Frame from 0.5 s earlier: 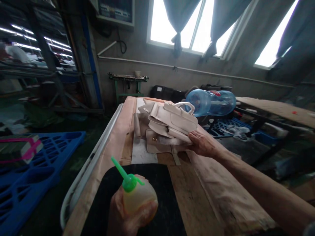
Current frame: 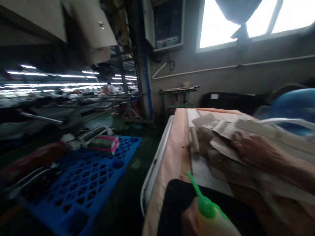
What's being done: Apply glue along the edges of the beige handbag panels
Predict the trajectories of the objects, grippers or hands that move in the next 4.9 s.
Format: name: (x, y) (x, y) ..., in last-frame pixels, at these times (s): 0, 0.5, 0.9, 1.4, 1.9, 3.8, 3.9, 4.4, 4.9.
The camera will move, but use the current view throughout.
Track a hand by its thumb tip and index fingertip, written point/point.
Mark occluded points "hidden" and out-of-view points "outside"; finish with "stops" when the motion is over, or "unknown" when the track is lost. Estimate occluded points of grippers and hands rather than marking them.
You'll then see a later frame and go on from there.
glue squeeze bottle with green nozzle: (212, 232) (208, 228) outside outside outside hidden hidden hidden hidden
beige handbag panel with pocket and handle: (260, 139) (268, 141) (250, 188) (253, 228) (253, 228) outside outside outside outside
beige handbag panel with metal clasp: (246, 149) (246, 149) (246, 149) (246, 149) (253, 126) (228, 124) stops

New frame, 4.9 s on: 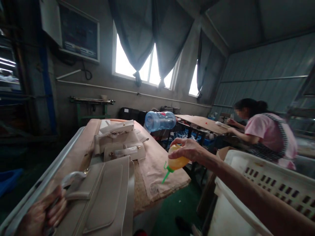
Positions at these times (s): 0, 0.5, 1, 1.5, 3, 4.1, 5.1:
glue squeeze bottle with green nozzle: (178, 159) (172, 173) (159, 168) (155, 167) (161, 182) (162, 188) (168, 203)
beige handbag panel with pocket and handle: (102, 200) (100, 202) (107, 191) (106, 191) (104, 196) (105, 197) (100, 206)
left hand: (66, 191)/(58, 201) (67, 185)/(61, 201) (67, 186)/(57, 200) (62, 188)/(48, 207) (66, 187)/(57, 200) (65, 186)/(53, 203) (67, 185)/(57, 201)
right hand: (170, 148)/(172, 149) (169, 165)/(172, 160) (158, 163)/(159, 161) (154, 163)/(156, 160) (160, 179)/(160, 175) (161, 185)/(162, 181) (167, 203)/(168, 195)

